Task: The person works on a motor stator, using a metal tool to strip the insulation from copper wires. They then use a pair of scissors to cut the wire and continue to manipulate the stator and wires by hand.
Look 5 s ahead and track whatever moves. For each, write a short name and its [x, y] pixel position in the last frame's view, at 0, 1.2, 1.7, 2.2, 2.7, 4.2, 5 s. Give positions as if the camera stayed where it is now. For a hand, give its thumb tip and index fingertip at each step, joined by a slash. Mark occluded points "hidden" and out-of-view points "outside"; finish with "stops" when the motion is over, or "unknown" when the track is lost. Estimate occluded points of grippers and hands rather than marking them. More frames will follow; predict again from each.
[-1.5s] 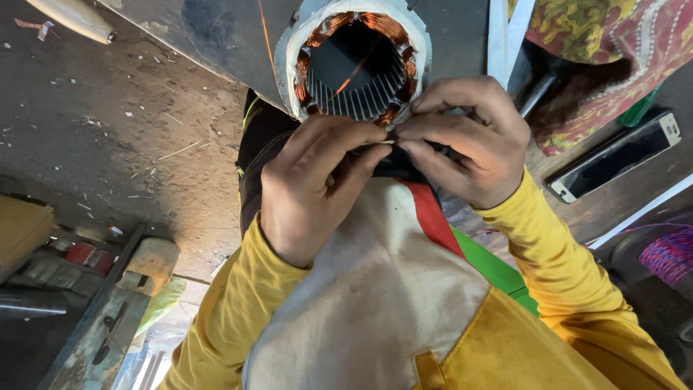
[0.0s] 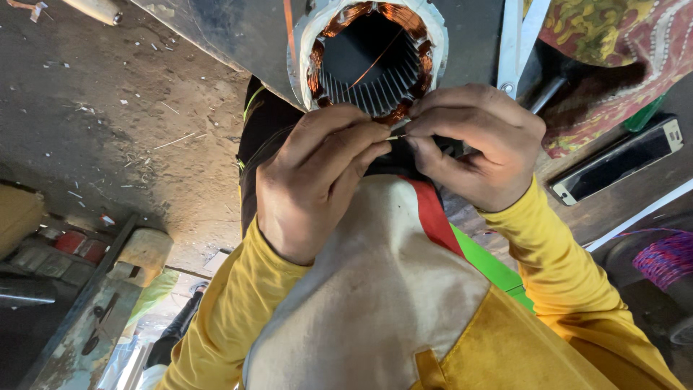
motor stator with copper windings: [368, 56] [368, 56] [368, 56] [368, 56] [368, 56] [314, 84] [309, 77]
thin cream insulation sleeve: [388, 139] [392, 141] [384, 140] [388, 135] [397, 124] [320, 128] hidden
left hand: [383, 148]/[379, 126] [388, 148]/[377, 127] [385, 155]/[370, 126] [387, 151]/[374, 122] [385, 140]/[375, 121] [354, 153]/[363, 122] [372, 120]/[365, 105]
right hand: [412, 134]/[414, 121] [415, 133]/[418, 120] [414, 133]/[420, 118] [414, 130]/[420, 116] [415, 126]/[423, 108] [400, 93]/[386, 83] [425, 112]/[388, 103]

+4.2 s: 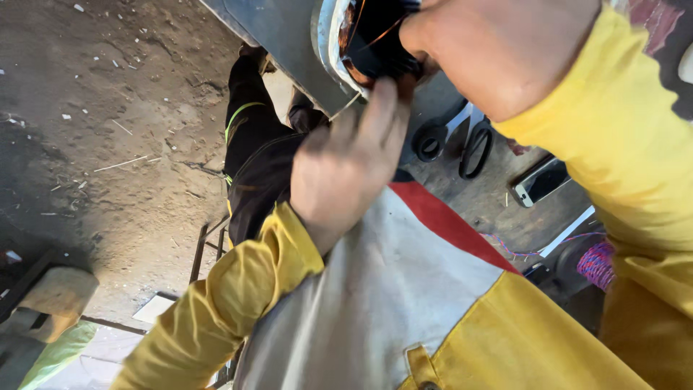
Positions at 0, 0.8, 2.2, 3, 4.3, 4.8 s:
motor stator with copper windings: [370, 38] [363, 38] [345, 37] [353, 26] [366, 18] [369, 2]
left hand: [379, 130]/[389, 98] [401, 91]/[399, 74] [389, 107]/[398, 78] [390, 90]/[387, 73] [396, 89]/[398, 72] [455, 51]/[435, 28]
right hand: [437, 57]/[423, 50] [448, 85]/[417, 75] [437, 78]/[422, 63] [444, 79]/[431, 65] [474, 52]/[480, 36] [450, 66]/[458, 31]

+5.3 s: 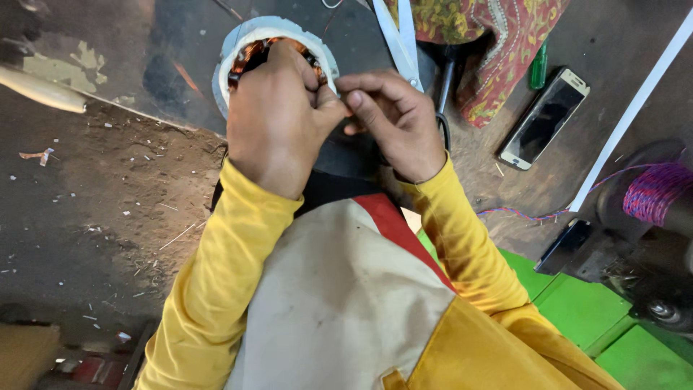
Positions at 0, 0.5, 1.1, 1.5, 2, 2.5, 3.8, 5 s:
motor stator with copper windings: [277, 74] [286, 68] [289, 67] [274, 63] [274, 63] [274, 63] [248, 31] outside
thin cream insulation sleeve: hidden [336, 89] [302, 117] [279, 137] stops
thin copper lead wire: hidden hidden hidden hidden [280, 159] [246, 180] hidden [260, 139]
left hand: [330, 89]/[304, 81] [325, 104]/[326, 85] [313, 148]/[305, 109] [250, 190]/[232, 173] [217, 207]/[232, 196] [152, 54]/[176, 22] [238, 67]/[212, 3] [275, 102]/[300, 72]
right hand: [353, 99]/[342, 80] [345, 99]/[342, 82] [339, 118]/[327, 81] [319, 123]/[307, 106] [287, 186]/[275, 175] [256, 246]/[246, 230] [316, 69]/[326, 48] [292, 145]/[274, 151]

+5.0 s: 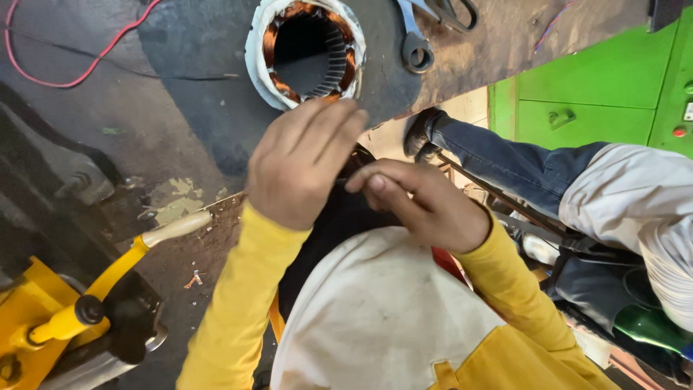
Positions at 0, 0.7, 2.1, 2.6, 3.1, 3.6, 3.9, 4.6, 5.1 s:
motor stator with copper windings: [306, 52] [306, 52] [323, 49] [333, 59] [358, 74] [358, 74] [358, 74] [358, 74] [319, 80]
thin copper lead wire: [342, 180] [344, 127] [363, 106] [359, 111] [366, 128] [375, 130] [383, 185] [366, 135] [367, 133]
left hand: [344, 147]/[356, 109] [288, 201]/[303, 164] [340, 114]/[342, 105] [346, 120]/[342, 106] [348, 121]/[345, 90] [352, 125]/[345, 102] [374, 153]/[385, 124] [335, 191]/[350, 161] [350, 138]/[356, 125]
right hand: [375, 175]/[355, 181] [338, 151]/[325, 153] [372, 112]/[373, 102] [366, 116]/[371, 104] [379, 143]/[371, 128] [384, 148]/[378, 128] [394, 190]/[383, 178] [360, 160]/[352, 162] [378, 143]/[378, 130]

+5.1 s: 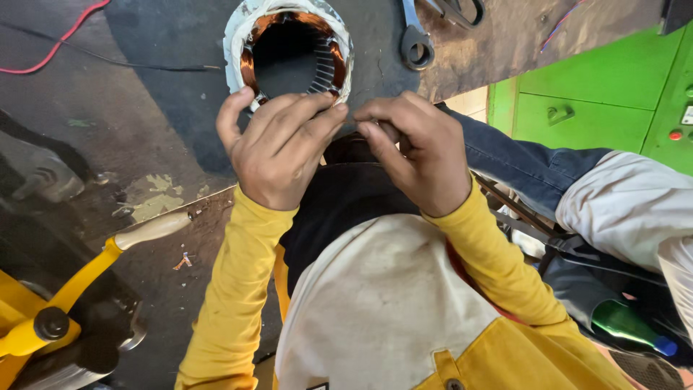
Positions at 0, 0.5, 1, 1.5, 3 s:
thin copper lead wire: [351, 117] [345, 106] [342, 114] [348, 101] [358, 105]
left hand: [332, 122]/[339, 108] [329, 114]/[331, 103] [322, 110]/[330, 100] [330, 111]/[336, 101] [332, 103]/[340, 93]
right hand: [363, 129]/[363, 114] [353, 117]/[356, 104] [353, 126]/[354, 119] [352, 111]/[360, 92] [375, 129]/[379, 112]

